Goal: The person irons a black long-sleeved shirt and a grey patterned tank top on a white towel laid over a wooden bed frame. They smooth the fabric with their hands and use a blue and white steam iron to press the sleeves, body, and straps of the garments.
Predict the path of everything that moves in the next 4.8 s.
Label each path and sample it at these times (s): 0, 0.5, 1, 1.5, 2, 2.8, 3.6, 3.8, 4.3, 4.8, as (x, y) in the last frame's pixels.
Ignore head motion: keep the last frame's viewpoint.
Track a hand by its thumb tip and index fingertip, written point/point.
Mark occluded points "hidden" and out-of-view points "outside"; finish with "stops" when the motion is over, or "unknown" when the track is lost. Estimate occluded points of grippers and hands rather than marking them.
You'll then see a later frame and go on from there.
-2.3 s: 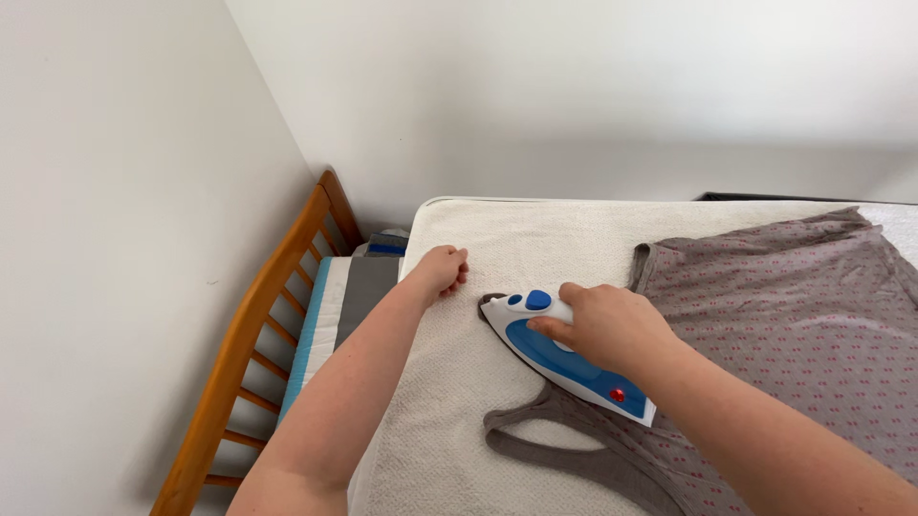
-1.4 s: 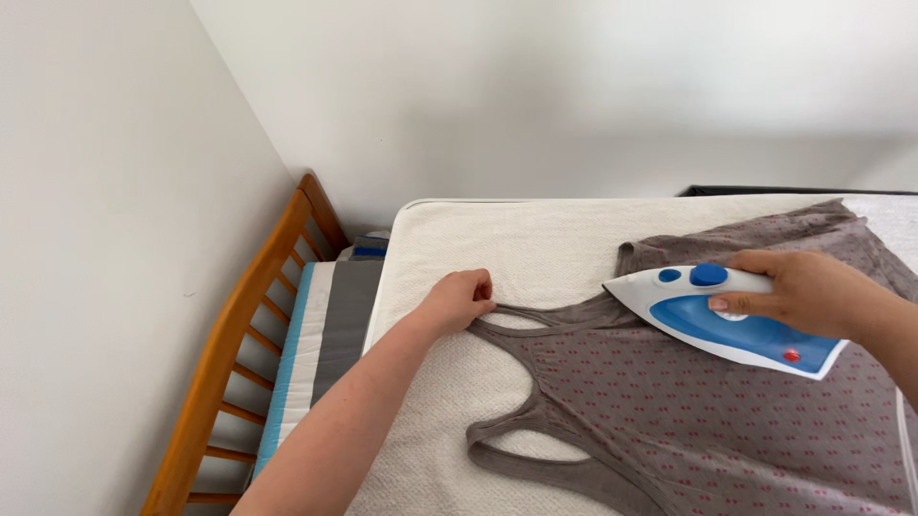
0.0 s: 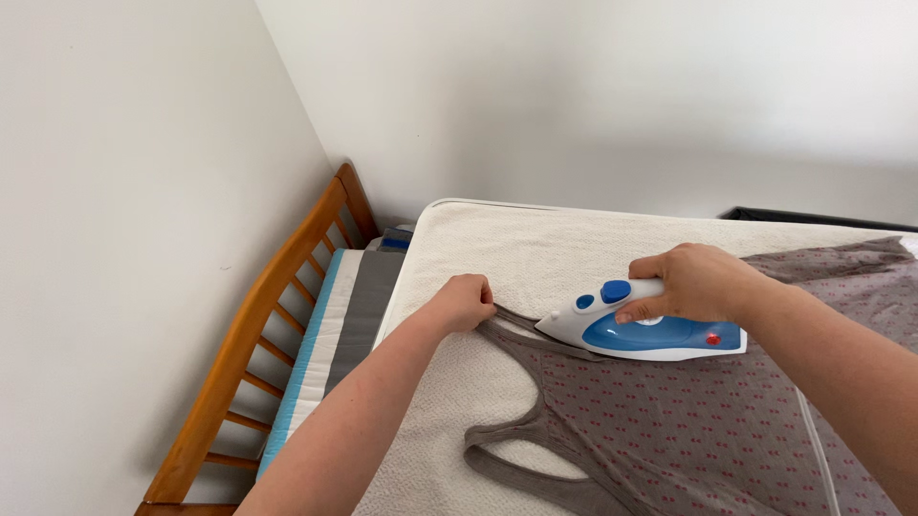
blue and white steam iron: (648, 324) (620, 319) (600, 315) (581, 318) (563, 318) (655, 327) (783, 339) (904, 412) (912, 393) (889, 368)
grey patterned tank top: (746, 401) (728, 396) (722, 388) (710, 391) (710, 391) (736, 397) (751, 417) (744, 416) (741, 412) (756, 409)
left hand: (487, 311)/(486, 309) (479, 312)/(487, 307) (477, 317)/(488, 304) (469, 294)/(465, 292) (435, 287)/(442, 295) (476, 315)/(479, 307) (473, 300)/(465, 291) (539, 301)/(533, 299) (653, 273)/(633, 270) (615, 248)/(614, 240)
right hand: (616, 325)/(633, 291) (584, 320)/(604, 280) (563, 311)/(588, 279) (540, 310)/(571, 284) (523, 314)/(559, 290) (619, 321)/(640, 280) (747, 301)/(778, 291) (862, 366)/(903, 374) (893, 349)/outside (867, 334)/(873, 314)

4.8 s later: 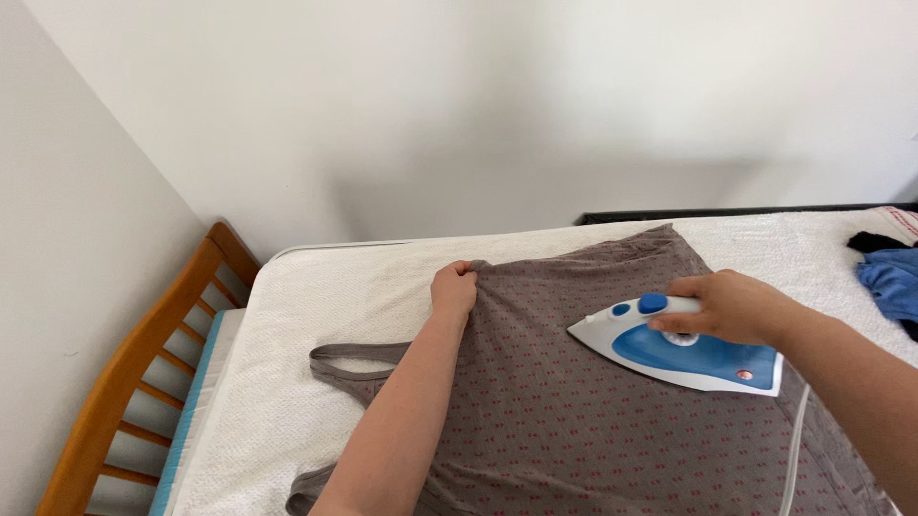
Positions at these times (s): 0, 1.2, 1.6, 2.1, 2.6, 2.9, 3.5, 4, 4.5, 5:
blue and white steam iron: (681, 345) (519, 317) (556, 304) (771, 393) (777, 392) (775, 382) (694, 294) (660, 261) (687, 293) (635, 279)
grey patterned tank top: (602, 401) (553, 401) (556, 400) (589, 399) (607, 397) (603, 393) (595, 386) (586, 374) (590, 388) (582, 384)
left hand: (472, 273)/(472, 266) (403, 399)/(392, 355) (374, 391)/(358, 368) (496, 284)/(483, 269) (641, 249)/(639, 251) (636, 222)/(637, 226) (618, 210)/(616, 205) (554, 242)/(546, 241) (528, 251)/(518, 252) (531, 260)/(504, 260)
right hand: (657, 320)/(669, 300) (479, 300)/(510, 278) (513, 282)/(548, 264) (748, 345)/(779, 347) (769, 344)/(793, 345) (760, 332)/(785, 338) (682, 250)/(709, 254) (649, 217)/(675, 239) (665, 251)/(691, 255) (624, 232)/(650, 246)

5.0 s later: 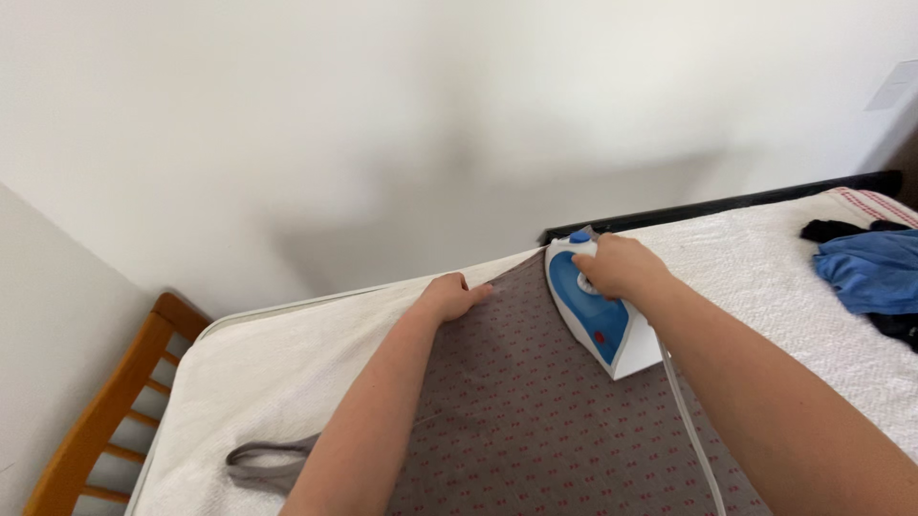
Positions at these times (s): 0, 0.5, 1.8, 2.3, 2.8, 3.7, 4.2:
blue and white steam iron: (595, 304) (584, 265) (545, 324) (470, 335) (533, 324) (694, 416) (906, 462)
grey patterned tank top: (552, 423) (537, 422) (529, 418) (523, 421) (525, 420) (541, 431) (563, 424)
left hand: (487, 293)/(463, 293) (425, 324)/(414, 319) (395, 319)/(397, 311) (383, 315)/(377, 310) (403, 357)/(389, 364) (397, 346)/(394, 357) (404, 337)/(401, 349)
right hand: (578, 256)/(607, 266) (571, 215)/(596, 236) (508, 285)/(533, 288) (432, 308)/(460, 296) (498, 288)/(526, 282) (673, 363)/(702, 354) (888, 398)/outside

